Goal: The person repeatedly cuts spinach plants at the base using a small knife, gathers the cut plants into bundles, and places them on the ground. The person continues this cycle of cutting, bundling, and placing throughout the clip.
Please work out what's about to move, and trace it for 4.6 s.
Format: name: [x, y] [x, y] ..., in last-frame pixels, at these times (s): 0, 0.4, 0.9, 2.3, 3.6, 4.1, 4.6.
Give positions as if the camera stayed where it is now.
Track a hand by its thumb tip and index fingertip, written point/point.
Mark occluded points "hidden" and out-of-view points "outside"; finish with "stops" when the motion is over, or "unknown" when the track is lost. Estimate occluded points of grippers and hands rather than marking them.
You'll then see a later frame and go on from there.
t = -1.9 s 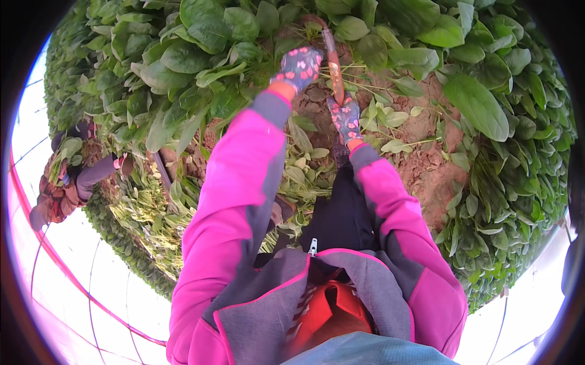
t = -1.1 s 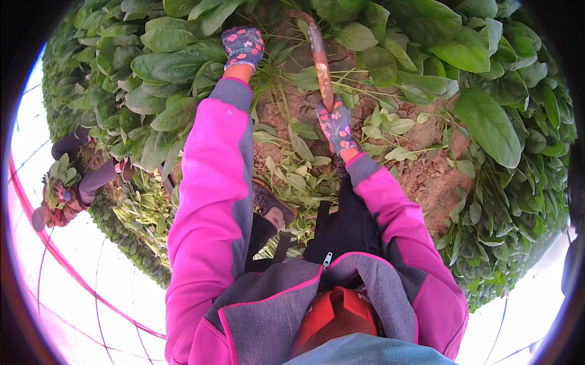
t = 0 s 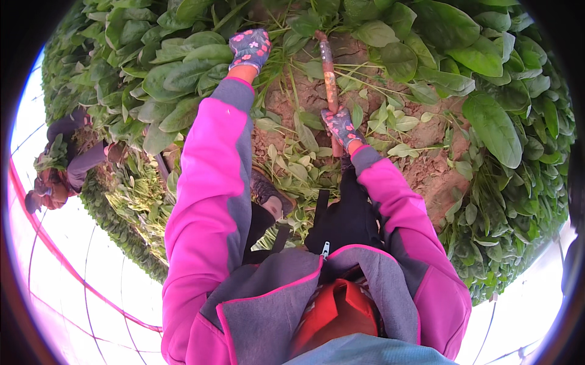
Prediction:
small sickle knife with wooden handle: [329, 78] [329, 84] [345, 94] hidden hidden [258, 327] [258, 327]
bunch of spinach: [208, 66] [213, 75] [211, 81] [151, 163] [311, 165] [336, 81] [334, 89]
left hand: [268, 41]/[260, 43] [267, 60]/[266, 47] [262, 68]/[261, 66] [199, 212]/[148, 167] [223, 247]/[217, 247] [259, 240]/[238, 212] [216, 214]/[224, 206]
right hand: [336, 102]/[330, 111] [332, 114]/[332, 122] [344, 128]/[349, 134] [254, 252]/[238, 167] [329, 194]/[314, 148] [362, 119]/[365, 94] [371, 132]/[381, 117]

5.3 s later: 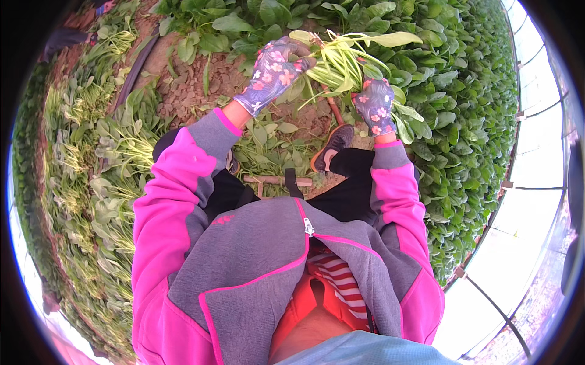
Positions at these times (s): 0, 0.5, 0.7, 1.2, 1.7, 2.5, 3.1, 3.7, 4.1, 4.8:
bunch of spinach: [346, 68] [352, 73] [344, 76] [333, 83] [325, 94] [348, 106] [347, 99] [345, 100] [377, 102] [371, 107]
left hand: [312, 63]/[305, 56] [263, 76]/[254, 67] [297, 58]/[297, 42] [277, 41]/[281, 35] [288, 35]/[290, 35] [328, 67]/[331, 60] [328, 75]/[327, 70] [299, 57]/[306, 51] [280, 73]/[274, 63] [347, 74]/[349, 61]
right hand: [352, 93]/[357, 69] [356, 96]/[364, 85] [349, 100]/[355, 88] [341, 100]/[340, 72] [337, 101]/[336, 81] [354, 87]/[348, 73] [353, 93]/[345, 83] [359, 83]/[351, 67] [386, 73]/[376, 61] [396, 65]/[373, 53]

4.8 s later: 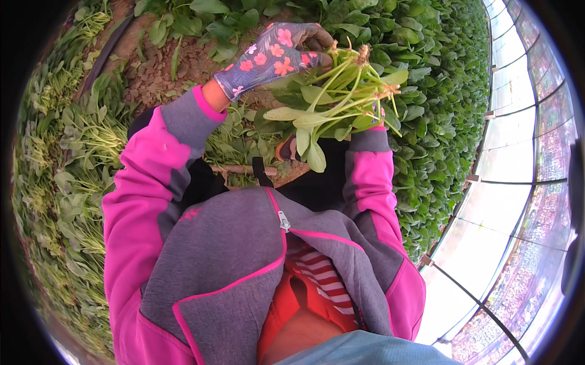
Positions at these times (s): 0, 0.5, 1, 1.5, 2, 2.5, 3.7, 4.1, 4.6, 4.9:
bunch of spinach: [343, 96] [340, 96] [333, 93] [325, 92] [317, 91] [308, 90] [310, 84] [312, 90] stops
left hand: [328, 60]/[330, 47] [320, 60]/[338, 41] [301, 27]/[304, 21] [316, 53]/[324, 45] [309, 44]/[328, 25] [282, 27]/outside [295, 44]/[304, 30] [309, 66]/[310, 58] [298, 52]/[300, 53] [300, 54]/[303, 51]

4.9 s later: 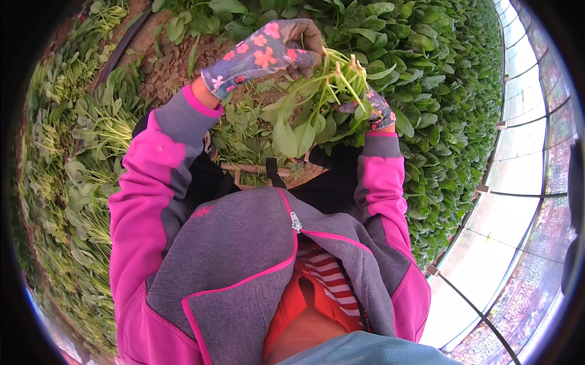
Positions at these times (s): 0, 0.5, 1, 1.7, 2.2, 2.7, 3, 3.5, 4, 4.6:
bunch of spinach: [329, 93] [327, 97] [327, 92] [329, 81] [334, 72] [341, 72] [351, 80] [351, 90] [355, 93] [347, 90]
left hand: [319, 57]/[322, 54] [322, 66]/[323, 61] [325, 62]/[318, 52] [318, 49]/[315, 40] [315, 61]/[302, 58] [257, 32]/[263, 18] [275, 20]/[271, 11] [321, 42]/[329, 22] [353, 60]/[353, 32] [303, 10]/outside
right hand: [334, 108]/[334, 73] [334, 106]/[332, 77] [331, 103]/[330, 76] [329, 93]/[329, 68] [333, 87]/[336, 68] [346, 84]/[348, 64] [346, 84]/[353, 60] [346, 78]/[352, 54] [346, 84]/[351, 60] [346, 89]/[349, 64]

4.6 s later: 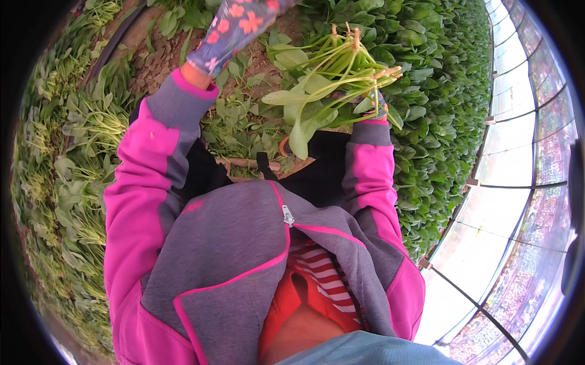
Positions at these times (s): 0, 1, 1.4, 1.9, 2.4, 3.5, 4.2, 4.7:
small sickle knife with wooden handle: [301, 77] [301, 77] [301, 77] [301, 77] [301, 77] [301, 77] [310, 95] [305, 86]
bunch of spinach: [338, 80] [346, 68] [311, 58] [281, 75] [325, 72] [106, 34] [135, 72] [137, 56]
left hand: outside [321, 115]/[318, 4] [321, 57]/outside [290, 33]/outside [336, 99]/[333, 15] [106, 23]/[116, 4] [156, 88]/[161, 84] [164, 91]/[171, 75]
right hand: [337, 79]/[340, 55] [333, 85]/[341, 57] [301, 88]/[310, 60] [393, 106]/[389, 86] [300, 85]/[324, 44] [288, 92]/[287, 81] [312, 119]/[320, 119] [307, 109]/[312, 106]

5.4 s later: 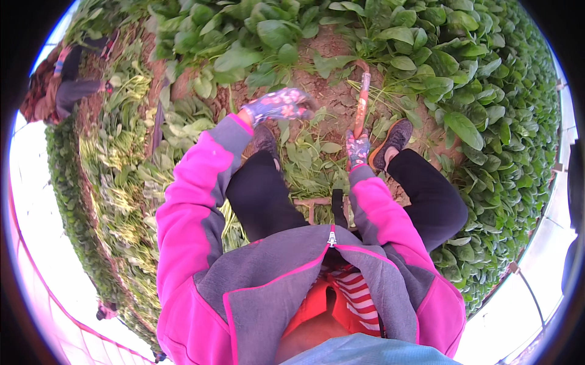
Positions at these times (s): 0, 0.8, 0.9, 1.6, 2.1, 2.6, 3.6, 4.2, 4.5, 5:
small sickle knife with wooden handle: [363, 99] [340, 64] [338, 62] [338, 63] [324, 68] [319, 88] [340, 156] stops
bunch of spinach: [256, 50] [234, 37] [233, 39] [232, 49] [236, 52] [243, 56] [284, 34] [417, 74] [453, 95] [436, 101]
left hand: [308, 117]/[315, 108] [286, 36]/[282, 36] [288, 35]/[285, 36] [288, 37]/[287, 38] [290, 41]/[288, 41] [287, 73]/[287, 48] [284, 48]/[273, 24] [397, 130]/[402, 113] [382, 105]/[398, 76] [392, 126]/[396, 107]
right hand: [346, 129]/[351, 132] [319, 90]/[322, 97] [320, 86]/[320, 93] [328, 92]/[327, 95] [319, 98]/[318, 102] [306, 120]/[309, 124] [322, 103]/[313, 100] [420, 86]/[405, 64] [432, 120]/[434, 74] [423, 122]/[431, 80]

